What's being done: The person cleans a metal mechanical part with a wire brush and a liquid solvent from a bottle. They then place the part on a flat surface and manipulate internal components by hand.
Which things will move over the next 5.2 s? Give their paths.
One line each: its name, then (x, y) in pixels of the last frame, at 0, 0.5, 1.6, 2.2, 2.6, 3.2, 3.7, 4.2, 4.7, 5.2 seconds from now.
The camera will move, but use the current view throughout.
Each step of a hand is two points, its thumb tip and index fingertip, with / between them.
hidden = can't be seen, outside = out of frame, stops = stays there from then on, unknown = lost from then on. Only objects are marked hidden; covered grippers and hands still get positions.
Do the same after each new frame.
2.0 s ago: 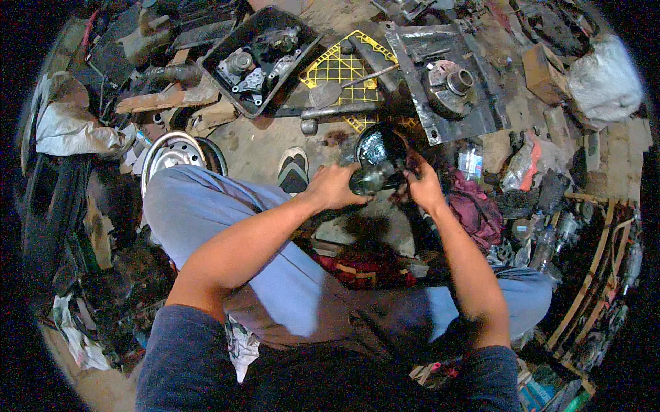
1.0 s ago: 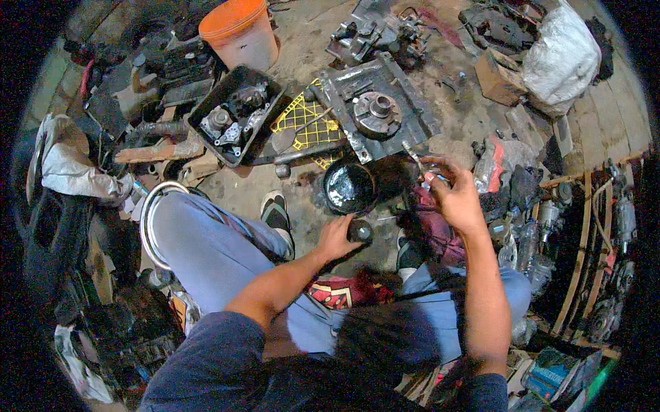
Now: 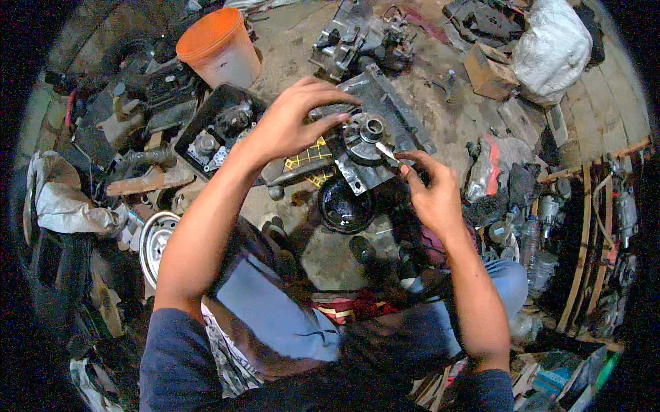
small wire brush: (390, 156) (376, 152) (377, 163) (381, 164) (414, 152) (415, 161) (411, 149) (418, 153) (413, 137) (420, 126)
round metal gear housing with hub: (367, 137) (367, 141) (376, 139) (381, 132) (387, 140) (386, 148) (388, 149) (396, 142) (400, 136) (405, 132)
dark sheet-metal tray: (375, 129) (375, 129) (377, 123) (378, 124) (376, 122) (376, 124) (375, 125) (376, 122) (374, 116) (375, 113)
left hand: (345, 119)/(351, 100) (370, 131)/(376, 121) (376, 136)/(378, 117) (381, 128)/(385, 105) (390, 138)/(383, 110) (375, 169)/(402, 126) (376, 171)/(403, 122) (394, 165)/(402, 114) (401, 156)/(398, 108) (406, 155)/(398, 107)
right hand: (405, 170)/(405, 157) (395, 163)/(389, 153) (399, 175)/(394, 167) (403, 172)/(400, 163) (425, 164)/(427, 150) (429, 179)/(425, 162) (420, 174)/(416, 151) (422, 170)/(418, 151) (418, 164)/(416, 145) (428, 148)/(426, 130)

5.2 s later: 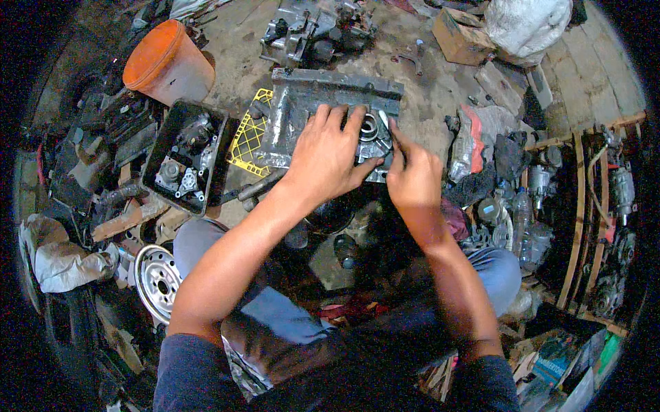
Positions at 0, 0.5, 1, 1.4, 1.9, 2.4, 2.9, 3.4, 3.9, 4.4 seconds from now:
small wire brush: (387, 124) (383, 144) (359, 141) (350, 138) (381, 163) (363, 165) (353, 165) (333, 158) (338, 146) (345, 157)
round metal gear housing with hub: (369, 135) (365, 140) (348, 161) (337, 167) (338, 171) (335, 170) (329, 174) (320, 175) stops
dark sheet-metal tray: (332, 118) (330, 122) (331, 126) (328, 135) (330, 134) (326, 132) (319, 135) (312, 137) stops
left hand: (374, 161)/(358, 107) (369, 160)/(357, 109) (342, 192)/(353, 113) (323, 197)/(339, 115) (333, 199)/(346, 133) (340, 189)/(320, 143) (328, 207)/(319, 145) (314, 205)/(305, 139) stops
right hand: (399, 149)/(395, 127) (395, 172)/(390, 145) (381, 171)/(370, 143) (369, 171)/(361, 139) (392, 185)/(388, 161) (379, 200)/(363, 165) (370, 197)/(355, 165) (359, 192)/(343, 159) (362, 181)/(350, 149) (363, 186)/(351, 157)

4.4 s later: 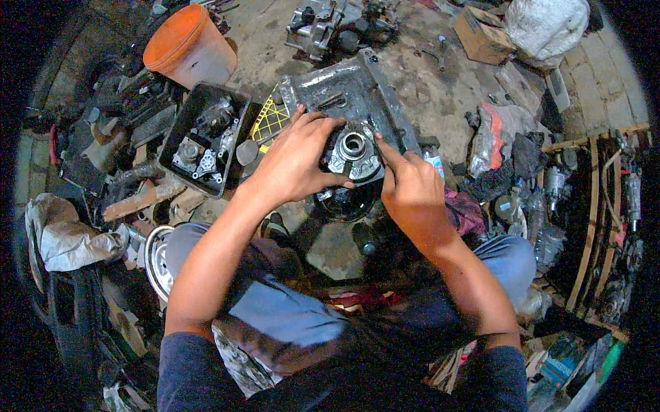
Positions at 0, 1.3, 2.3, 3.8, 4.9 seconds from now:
small wire brush: (376, 137) (392, 134) (396, 141) (363, 163) (342, 116)
round metal gear housing with hub: (353, 152) (373, 144) (376, 142) (343, 152) (335, 148)
left hand: (346, 185)/(339, 120) (375, 169)/(351, 118) (379, 165)/(354, 119) (326, 177)/(336, 117) (325, 175)/(319, 100)
right hand: (392, 167)/(383, 137) (402, 175)/(401, 137) (404, 185)/(404, 148) (385, 197)/(370, 166) (373, 141)/(353, 119)

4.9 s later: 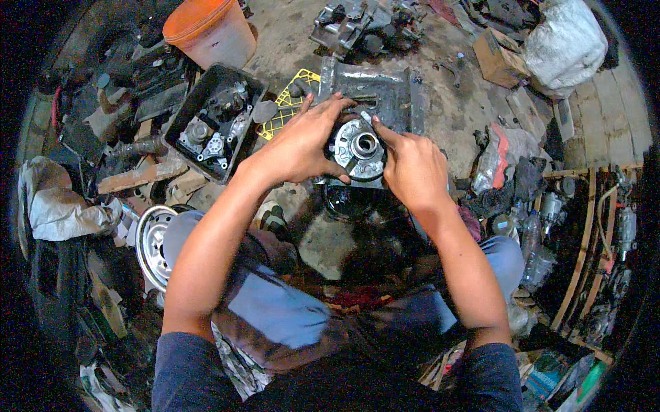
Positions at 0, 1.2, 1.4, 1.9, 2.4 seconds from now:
small wire brush: (369, 119) (400, 151) (393, 153) (390, 147) (389, 138)
round metal gear housing with hub: (360, 149) (366, 156) (370, 155) stops
left hand: (345, 174)/(350, 100) (373, 176)/(355, 120) (375, 176)/(356, 120) (382, 183)/(360, 123) (380, 183)/(360, 122)
right hand: (396, 148)/(380, 123) (408, 168)/(403, 149) (409, 174)/(403, 156) (398, 173)/(396, 144) (399, 174)/(399, 141)

